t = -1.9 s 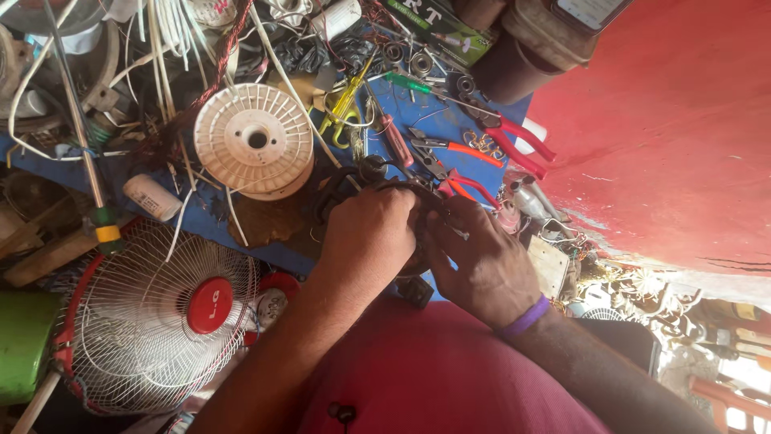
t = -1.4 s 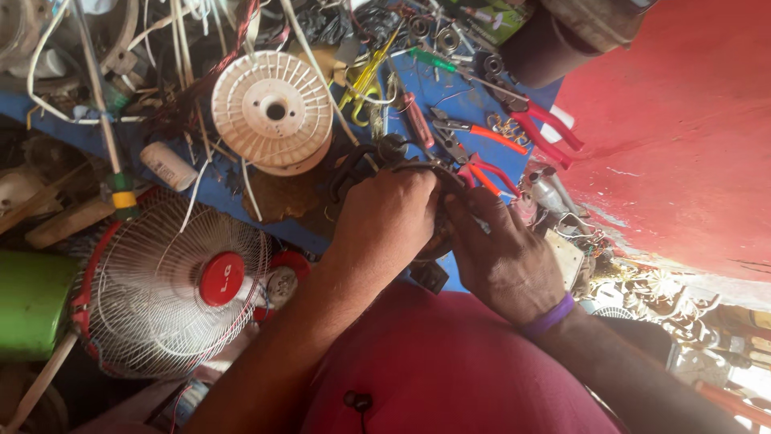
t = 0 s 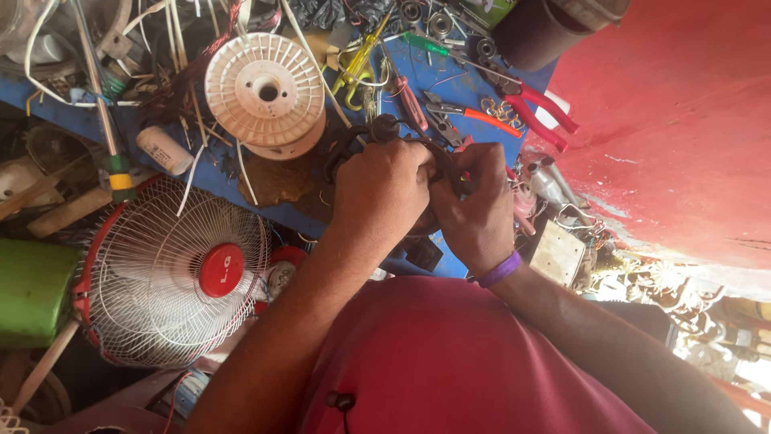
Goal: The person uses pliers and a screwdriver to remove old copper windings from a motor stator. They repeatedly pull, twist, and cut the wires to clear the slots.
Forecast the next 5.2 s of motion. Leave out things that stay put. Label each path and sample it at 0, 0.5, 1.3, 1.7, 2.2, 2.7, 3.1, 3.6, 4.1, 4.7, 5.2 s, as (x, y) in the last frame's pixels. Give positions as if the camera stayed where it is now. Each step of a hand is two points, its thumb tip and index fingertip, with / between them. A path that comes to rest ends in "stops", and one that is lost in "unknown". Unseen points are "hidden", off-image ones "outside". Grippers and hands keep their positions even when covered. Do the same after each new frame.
left hand: (429, 164)/(430, 166) (427, 169)/(435, 117) (417, 174)/(422, 90) (427, 171)/(426, 96) (432, 170)/(433, 98) (435, 174)/(425, 98) (419, 161)/(419, 92) (420, 161)/(420, 90) (417, 151)/(410, 84) (420, 168)/(423, 141) (418, 160)/(432, 141)
right hand: (443, 178)/(464, 162) (447, 175)/(444, 154) (441, 175)/(441, 157) (462, 173)/(457, 149) (449, 177)/(444, 163) (457, 176)/(444, 163) (436, 182)/(440, 161) (431, 181)/(436, 152) (437, 168)/(444, 155) (436, 173)/(438, 153) (434, 176)/(438, 157)

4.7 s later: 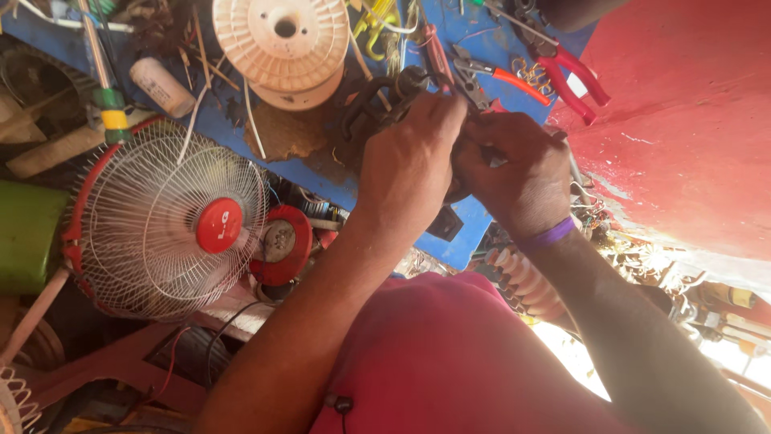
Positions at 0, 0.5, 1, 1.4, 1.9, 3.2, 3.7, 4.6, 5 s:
left hand: (448, 138)/(457, 106) (449, 129)/(470, 107) (379, 144)/(379, 129) (383, 158)/(396, 142) (441, 149)/(451, 130) (462, 144)/(454, 131) (445, 146)/(456, 127) (419, 141)/(432, 102) (450, 147)/(456, 126)
right hand: (465, 145)/(471, 122) (462, 147)/(468, 127) (473, 136)/(486, 113) (472, 137)/(473, 117) (472, 130)/(472, 101) (480, 125)/(469, 113) (470, 134)/(479, 115) (477, 136)/(471, 111) (470, 143)/(472, 122)

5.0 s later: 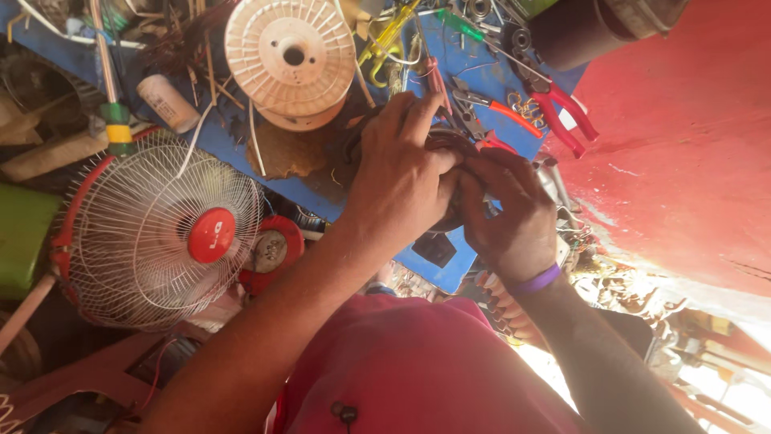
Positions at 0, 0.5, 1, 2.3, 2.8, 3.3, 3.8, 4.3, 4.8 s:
motor stator with copper windings: (431, 178) (431, 184) (430, 180) (446, 199) (454, 194) (461, 187) (471, 193) (465, 186) (474, 198)
left hand: (447, 180)/(454, 160) (448, 175)/(453, 166) (447, 178)/(452, 167) (448, 174)/(439, 169) (454, 160)/(443, 161) (460, 149)/(451, 144) (465, 145)/(453, 132) (460, 151)/(447, 135) (508, 138)/(471, 145)
right hand: (467, 178)/(469, 159) (465, 177)/(471, 165) (471, 174)/(472, 166) (440, 241)/(449, 217) (444, 239)/(452, 216) (440, 230)/(442, 208) (437, 236)/(441, 204) (430, 231)/(443, 194) (445, 223)/(464, 190)

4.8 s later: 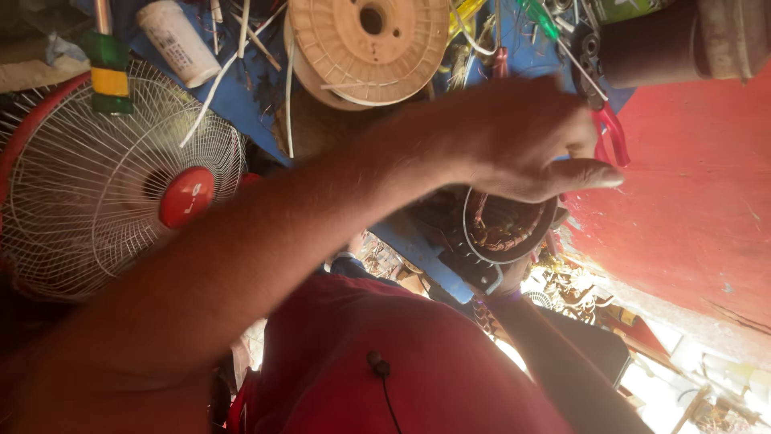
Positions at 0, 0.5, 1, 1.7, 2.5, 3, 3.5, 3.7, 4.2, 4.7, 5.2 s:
motor stator with copper windings: (506, 217) (497, 221) (507, 229) (523, 237) (534, 248) (517, 241) (523, 239) (519, 228) (508, 225) stops
yellow-handled pliers: (557, 203) (557, 203) (557, 203) (557, 203) (557, 203) (557, 203) (582, 286) (591, 247) (686, 342) (647, 322) (549, 281)
left hand: (607, 190)/(547, 178) (565, 131)/(541, 159) (494, 218)/(519, 205) (530, 262)/(543, 238) (530, 249)/(564, 221) (492, 242)/(529, 239) (499, 267)/(535, 246) (517, 283)/(535, 255) (512, 265)/(514, 255) (499, 256)/(501, 246) (497, 259)/(504, 237)
right hand: (469, 237)/(496, 204) (515, 254)/(532, 232) (542, 192)/(544, 162) (534, 260)/(555, 232) (547, 259)/(556, 240) (507, 268)/(535, 212) (538, 281)/(532, 288) (529, 264)/(522, 256) (622, 345)/(608, 297) (619, 315)/(611, 300) (522, 287)/(521, 262)

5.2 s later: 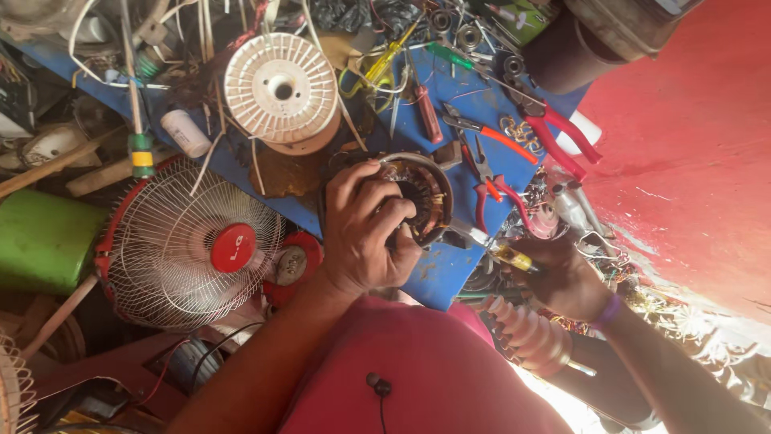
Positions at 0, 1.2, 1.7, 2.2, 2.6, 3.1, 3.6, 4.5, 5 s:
yellow-handled pliers: (500, 250) (551, 250) (510, 260) (496, 268) (515, 276) (531, 284) (508, 278) (508, 261) (485, 268)
left hand: (408, 229)/(407, 210) (413, 232)/(425, 212) (412, 224)/(418, 209) (401, 206)/(414, 181) (398, 204)/(410, 181) (420, 215)/(404, 200) (414, 208)/(408, 202) (415, 207)/(420, 202) (423, 215)/(412, 215)
right hand: (511, 272)/(503, 248) (538, 326)/(531, 288) (553, 300)/(532, 253) (510, 314)/(500, 307) (506, 322)/(496, 289) (531, 337)/(542, 301) (556, 327)/(540, 271) (582, 318)/(581, 294) (520, 311)/(504, 259)

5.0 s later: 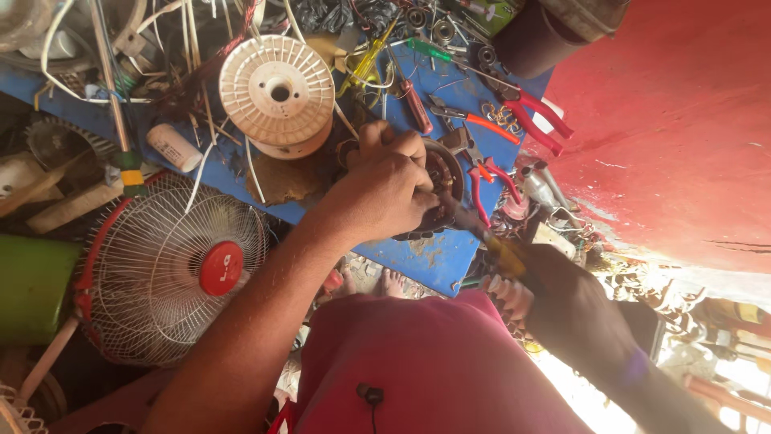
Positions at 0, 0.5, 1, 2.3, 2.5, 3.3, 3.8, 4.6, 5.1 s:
motor stator with copper windings: (416, 184) (422, 186) (421, 188) (424, 186) (423, 186) (426, 188) (423, 183) (430, 194) (438, 187)
yellow-handled pliers: (496, 245) (515, 252) (509, 238) (512, 232) (518, 237) (493, 279) (494, 270) (493, 286) (514, 257)
left hand: (429, 204)/(417, 206) (430, 209)/(419, 204) (426, 198)/(424, 174) (423, 196)/(421, 186) (422, 198)/(420, 188) (420, 203)/(425, 211) (417, 201)/(421, 205) (434, 252)/(446, 188) (478, 236)/(439, 179)
right hand: (531, 281)/(508, 236) (575, 295)/(579, 258) (565, 292)/(586, 257) (582, 284)/(579, 231) (580, 296)/(587, 257) (491, 299)/(484, 283) (501, 300)/(494, 276) (509, 302)/(499, 274) (517, 296)/(506, 252)

